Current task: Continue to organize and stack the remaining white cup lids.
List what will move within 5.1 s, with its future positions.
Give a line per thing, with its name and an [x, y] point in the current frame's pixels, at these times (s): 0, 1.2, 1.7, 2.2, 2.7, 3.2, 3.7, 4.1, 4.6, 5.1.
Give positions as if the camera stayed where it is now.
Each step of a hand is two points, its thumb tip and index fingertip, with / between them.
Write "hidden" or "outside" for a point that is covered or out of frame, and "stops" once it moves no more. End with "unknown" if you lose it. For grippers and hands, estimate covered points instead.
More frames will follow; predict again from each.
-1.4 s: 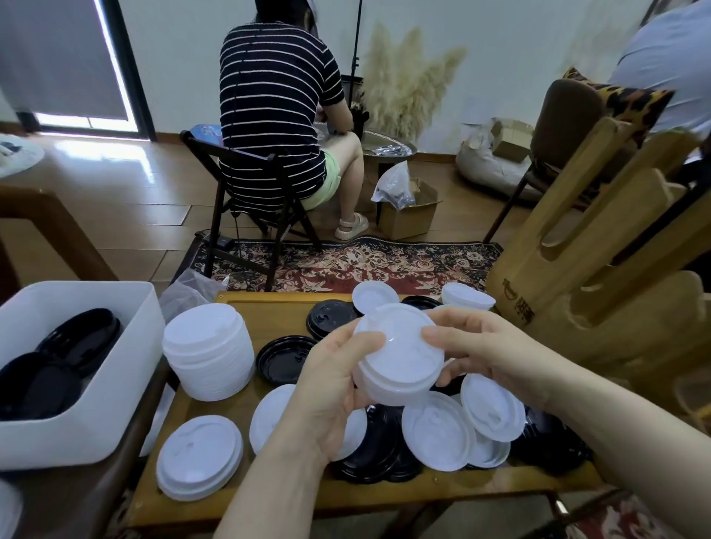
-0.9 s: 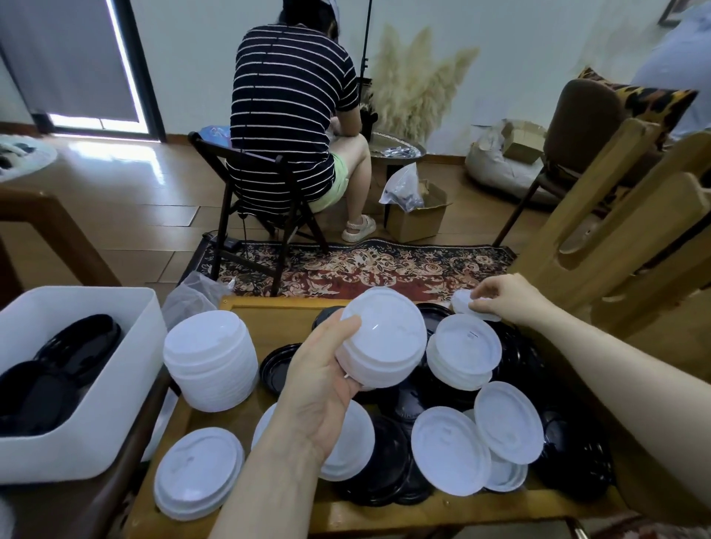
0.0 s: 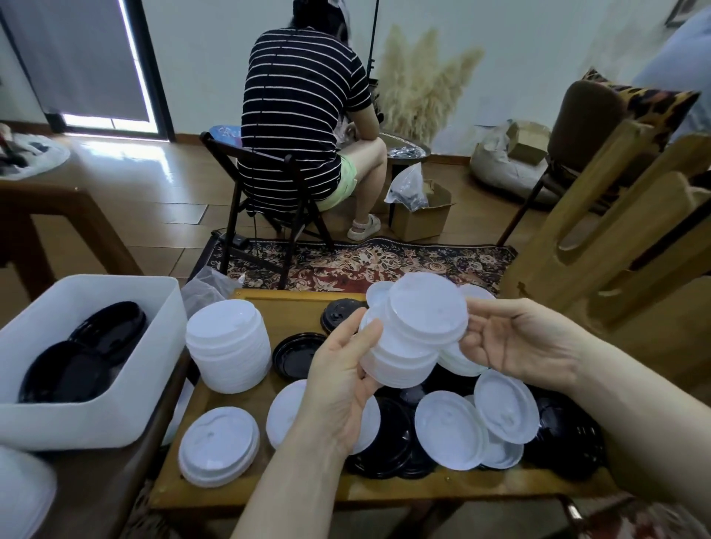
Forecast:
tall stack of white cup lids: [397, 353] [401, 351] [398, 356] [362, 329] [337, 314] [339, 322] [332, 321] [329, 322] [343, 332] [355, 352]
white cup lid: [428, 308] [406, 320] [396, 335] hidden hidden hidden hidden hidden hidden hidden
white cup lid: hidden hidden hidden [407, 321] [410, 329] [410, 329] [410, 329] [406, 325] [415, 269] [356, 312]
small white cup lid: [380, 295] [380, 295] [380, 295] [380, 295] [387, 299] [389, 279] [381, 291] [380, 300] stops
left hand: [381, 324]/[371, 308] [380, 301]/[390, 294] [371, 320]/[376, 300] [349, 307]/[340, 278] [322, 290]/[317, 272] [322, 299]/[322, 282] [312, 298]/[313, 285] [311, 298]/[311, 283] [324, 308]/[330, 294] [329, 304]/[353, 303]
right hand: [470, 307]/[438, 301] [410, 309]/[395, 297] [411, 316]/[397, 322] [399, 278]/[391, 278] [401, 296]/[405, 293] [409, 276]/[415, 271] [401, 287]/[401, 278] [406, 312]/[383, 305] [429, 247]/[440, 250] [374, 337]/[391, 332]

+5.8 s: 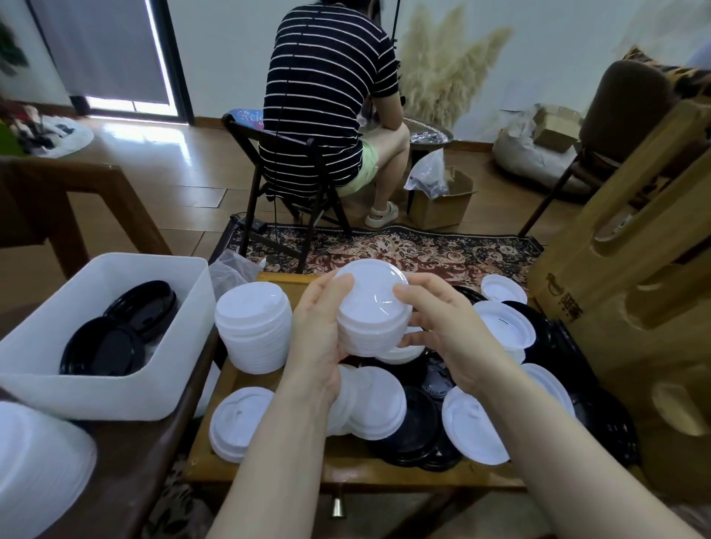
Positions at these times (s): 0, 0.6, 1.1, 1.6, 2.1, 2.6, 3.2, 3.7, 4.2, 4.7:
tall stack of white cup lids: [372, 310] [352, 311] [163, 371] outside outside outside outside hidden hidden hidden
left hand: [351, 278]/[354, 272] [330, 278]/[332, 267] [88, 339]/[109, 307] outside outside outside [328, 367]/[308, 317] [385, 339]/[380, 304] [367, 335]/[368, 309] [375, 323]/[375, 301]
right hand: [393, 289]/[388, 284] [370, 298]/[358, 285] [183, 354]/[165, 350] outside outside outside/[21, 516] [495, 360]/[481, 320] [437, 342]/[428, 319] [392, 345]/[397, 343] [425, 280]/[416, 274]

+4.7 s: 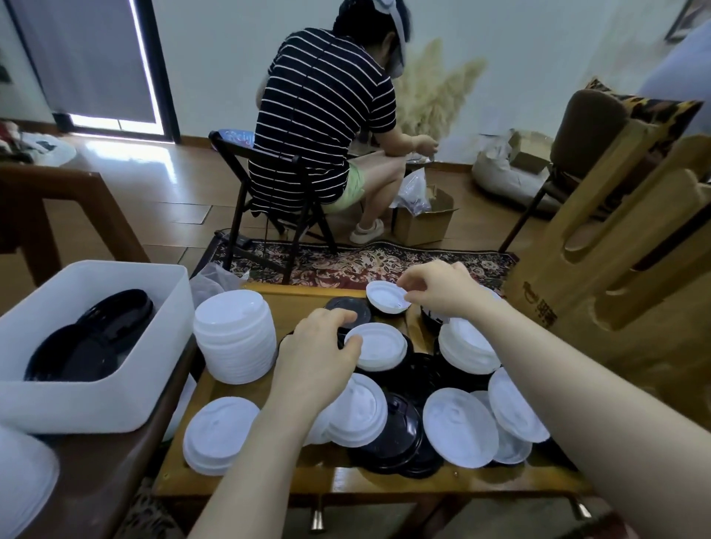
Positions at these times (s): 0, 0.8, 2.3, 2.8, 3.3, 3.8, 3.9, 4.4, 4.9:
short stack of white cup lids: [460, 427] [460, 427] [439, 408] [410, 428] [420, 417] [382, 398] [387, 396] [417, 422] [412, 416]
white cup lid: [515, 407] [515, 407] [515, 407] [517, 405] [538, 375] [428, 376] [438, 376] [424, 409] [414, 411]
left hand: [354, 328]/[354, 306] [386, 350]/[386, 326] [440, 429]/[436, 406] [409, 417]/[408, 412] [417, 413]/[419, 409] [364, 382]/[379, 374] [370, 381]/[384, 373] [395, 394]/[416, 392] [403, 408]/[414, 388]
right hand: [404, 288]/[396, 282] [496, 344]/[491, 351] [482, 418]/[463, 411] [491, 428]/[516, 385] [532, 399]/[539, 406] [453, 379]/[444, 369] [464, 374]/[456, 368] [445, 381]/[428, 381] [447, 390]/[424, 384]

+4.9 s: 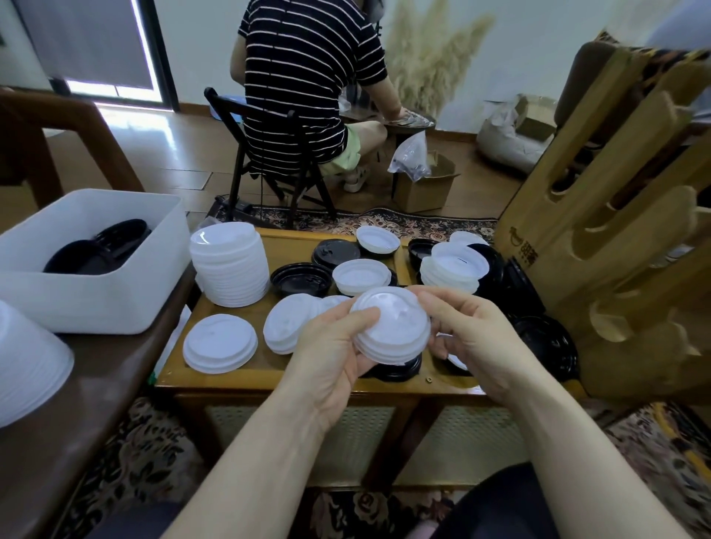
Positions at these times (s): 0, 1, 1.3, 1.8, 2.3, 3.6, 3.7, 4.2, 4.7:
short stack of white cup lids: [390, 327] [377, 331] [378, 335] [368, 328] [371, 332] [415, 370] [411, 365] [393, 326] [395, 323]
white cup lid: [457, 358] [465, 341] [479, 304] [462, 301] [464, 349] [459, 343] [461, 338] [444, 306] [441, 294]
black cup lid: [453, 368] [457, 360] [461, 310] [447, 311] [447, 360] stops
left hand: [379, 311]/[391, 297] [372, 319]/[375, 309] [371, 318]/[375, 310] [357, 310]/[361, 305] [359, 313]/[367, 309] [412, 339]/[418, 323] [403, 340]/[414, 318] [375, 309]/[382, 291] [366, 300]/[391, 295]
right hand: [420, 295]/[401, 294] [449, 368]/[459, 353] [473, 305]/[473, 305] [461, 312]/[466, 317] [437, 366]/[446, 354] [455, 352]/[467, 366] [461, 345]/[469, 360] [472, 313]/[451, 303] [467, 303]/[451, 289]

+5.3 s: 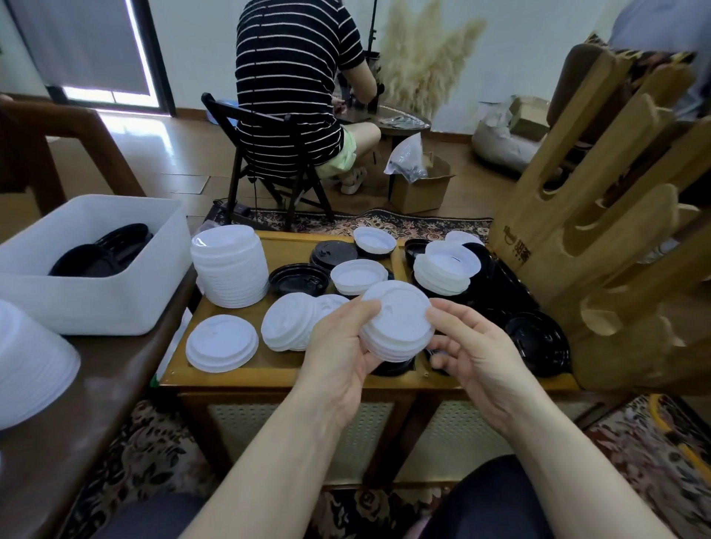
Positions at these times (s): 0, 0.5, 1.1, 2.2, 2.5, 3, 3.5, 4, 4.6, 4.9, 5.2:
short stack of white cup lids: [396, 325] [374, 321] [219, 312] [253, 327] [282, 342] [290, 334] [281, 316] [261, 310] [247, 316] [285, 334] [298, 333]
white cup lid: [397, 311] [374, 311] hidden hidden hidden hidden hidden hidden hidden hidden hidden
few nested white cup lids: [289, 321] [289, 321] [289, 321] [316, 276] [291, 325] [295, 323] [280, 302] hidden hidden hidden hidden
few nested white cup lids: [330, 308] [330, 308] [330, 308] [330, 308] [330, 308] [330, 308] [330, 308] [330, 308] [328, 289] [300, 308] [300, 322]
left hand: [382, 304]/[388, 296] [373, 302]/[374, 296] [200, 292]/[204, 287] [233, 304]/[257, 301] [265, 297]/[286, 307] [266, 289]/[293, 301] [260, 289]/[277, 286] [267, 299]/[264, 279] [226, 292]/[245, 283] [250, 299]/[284, 302] [277, 295]/[303, 301]
right hand: [426, 313]/[420, 305] [404, 308]/[391, 303] [287, 333]/[290, 280] [306, 301]/[309, 253] [307, 351]/[277, 292] [301, 350]/[277, 284] [291, 343]/[274, 275] [297, 346]/[285, 256] [313, 318]/[323, 247] [308, 348]/[290, 263] [313, 354]/[280, 286]

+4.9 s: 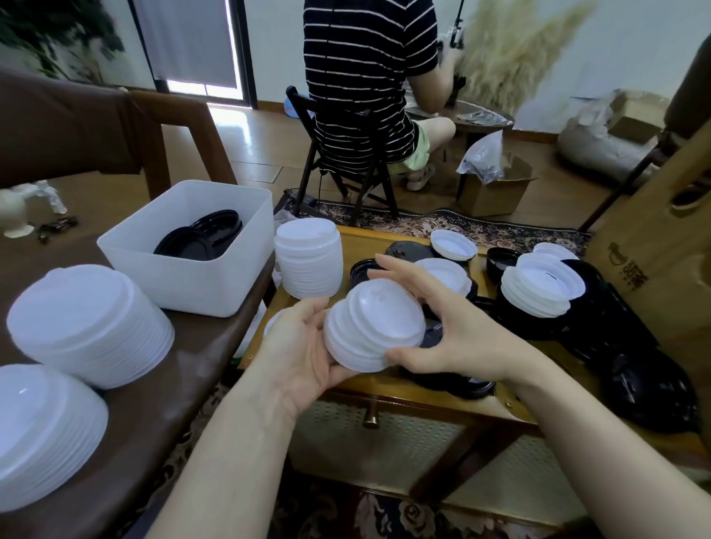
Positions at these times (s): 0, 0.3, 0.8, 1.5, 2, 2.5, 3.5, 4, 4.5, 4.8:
short stack of white cup lids: [362, 337] [377, 338] [374, 335] [377, 320] [358, 319] [352, 318] [366, 308] [381, 311] [371, 311] [368, 311]
white cup lid: [443, 277] [443, 277] [443, 277] [443, 277] [443, 277] [434, 272] [414, 268] [387, 281] [367, 291] [362, 293]
left hand: [332, 296]/[362, 303] [360, 297]/[383, 305] [370, 313]/[367, 304] [373, 306]/[380, 291] [360, 301]/[348, 269] [349, 298]/[342, 271] [345, 283]/[353, 263] [354, 278]/[368, 263] [360, 287]/[356, 265] [358, 289]/[353, 260]
right hand: [388, 357]/[377, 264] [392, 364]/[364, 288] [383, 368]/[363, 283] [388, 351]/[380, 270] [423, 294]/[427, 257] [423, 280]/[429, 282] [438, 264]/[423, 269] [414, 271]/[408, 289] [391, 289]/[386, 295] [391, 291]/[386, 296]

